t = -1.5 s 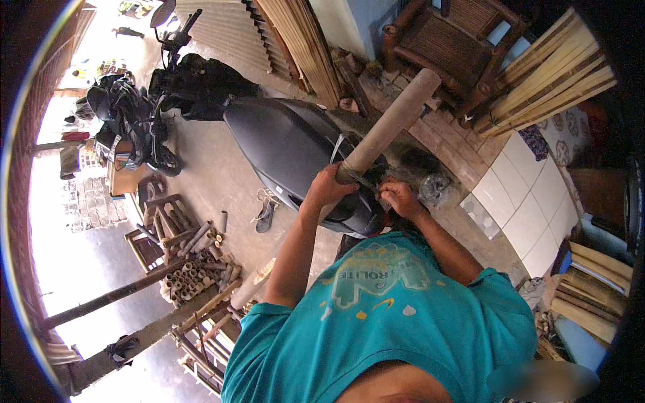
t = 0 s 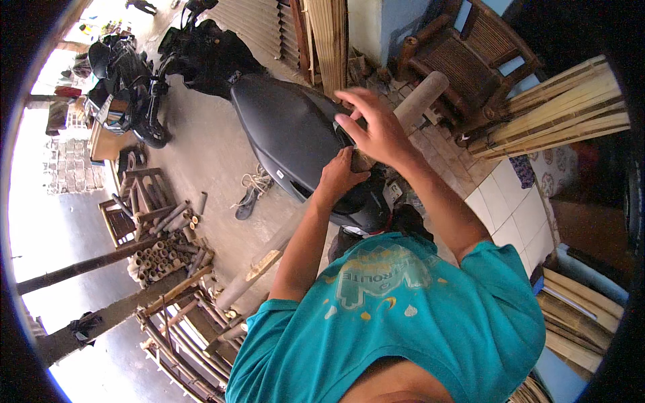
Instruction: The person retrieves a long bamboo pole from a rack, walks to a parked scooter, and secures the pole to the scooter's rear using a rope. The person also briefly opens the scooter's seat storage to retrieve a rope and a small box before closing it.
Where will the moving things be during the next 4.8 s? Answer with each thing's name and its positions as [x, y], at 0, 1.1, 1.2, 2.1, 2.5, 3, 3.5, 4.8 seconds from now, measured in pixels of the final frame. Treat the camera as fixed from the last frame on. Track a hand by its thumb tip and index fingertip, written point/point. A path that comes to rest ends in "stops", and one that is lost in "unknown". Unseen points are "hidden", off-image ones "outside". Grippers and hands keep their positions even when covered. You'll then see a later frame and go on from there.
gray rubber tie strap: [348, 131] [349, 96] [438, 71] [380, 159] [385, 155] [382, 141] [386, 173] [368, 169]
left hand: [367, 174]/[352, 148] [367, 176]/[348, 151] [369, 175]/[351, 150] [371, 175]/[353, 151] [369, 176]/[354, 154] [366, 174]/[352, 153] [374, 175]/[353, 154] [371, 168]/[354, 162]
right hand: [338, 127]/[341, 99] outside [502, 31]/[514, 31] [383, 127]/[380, 145] [359, 110]/[377, 135] [371, 117]/[381, 152] [431, 161]/[431, 175] [375, 181]/[375, 174]

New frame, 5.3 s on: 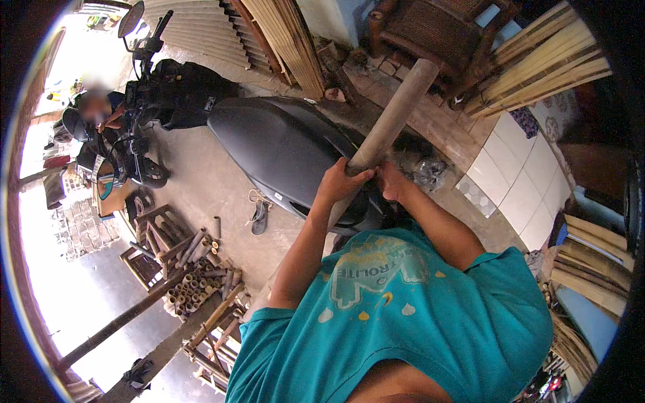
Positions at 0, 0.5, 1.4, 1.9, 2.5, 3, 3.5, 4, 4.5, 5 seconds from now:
gray rubber tie strap: [365, 171] [365, 171] [364, 175] [367, 178] [364, 173] [370, 176] [336, 146] [297, 123] [254, 98] [317, 148]
left hand: [372, 174]/[349, 164] [371, 174]/[353, 167] [375, 179]/[350, 170] [379, 183]/[349, 169] [376, 179]/[348, 167] [376, 180]/[350, 164] [376, 178]/[352, 159] [370, 172]/[353, 154] [337, 159]/[337, 155] [320, 157]/[323, 155]
right hand: [372, 173]/[365, 164] [371, 164]/[366, 164] [370, 186]/[363, 174] [372, 169]/[365, 168] [373, 165]/[363, 169] [380, 174]/[381, 172] [332, 143]/[342, 144] [220, 60]/[226, 61] [184, 12]/[189, 1] [371, 172]/[374, 160]

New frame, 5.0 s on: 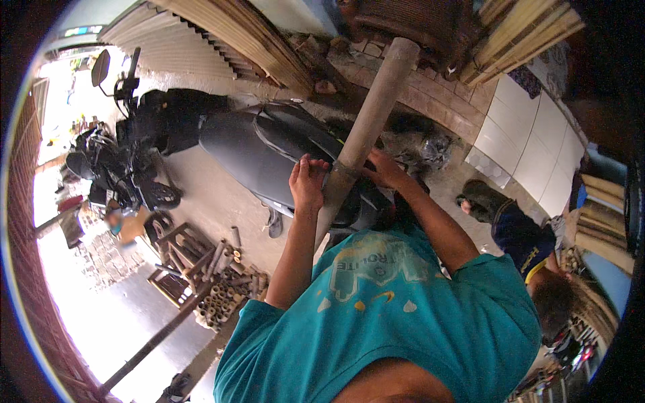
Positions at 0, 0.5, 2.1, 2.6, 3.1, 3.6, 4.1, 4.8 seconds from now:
gray rubber tie strap: [302, 153] [331, 169] [333, 159] [360, 136] [340, 147] [349, 156] [459, 110] [390, 35]
left hand: [305, 162]/[309, 159] [306, 140]/[311, 150] [305, 131]/[312, 144] [360, 163]/[356, 153] [356, 174]/[340, 160] [352, 178]/[352, 166] [347, 176]/[348, 165] [346, 174]/[346, 165]
right hand: [364, 166]/[365, 152] [379, 167]/[386, 178] [389, 177]/[396, 177] [349, 164]/[354, 158] [348, 160]/[351, 162] [365, 153]/[363, 143] [565, 70]/[546, 88] unknown

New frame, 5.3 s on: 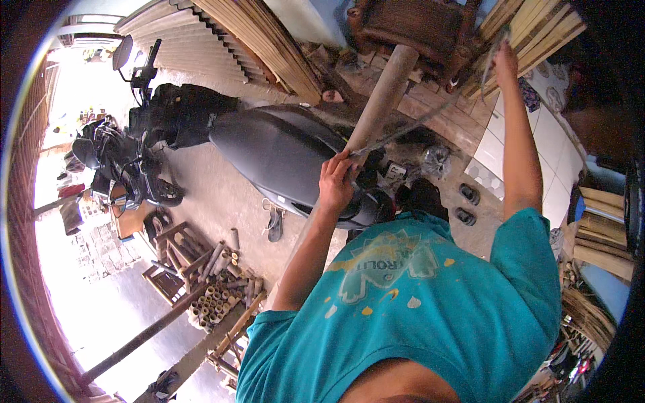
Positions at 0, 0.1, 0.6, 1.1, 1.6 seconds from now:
gray rubber tie strap: [433, 113] [438, 139] [366, 158] [416, 93] [445, 161]
right hand: [501, 45]/[494, 48] [491, 76]/[493, 75] [374, 166]/[378, 163] [449, 76]/[454, 71] [499, 126]/[499, 128]

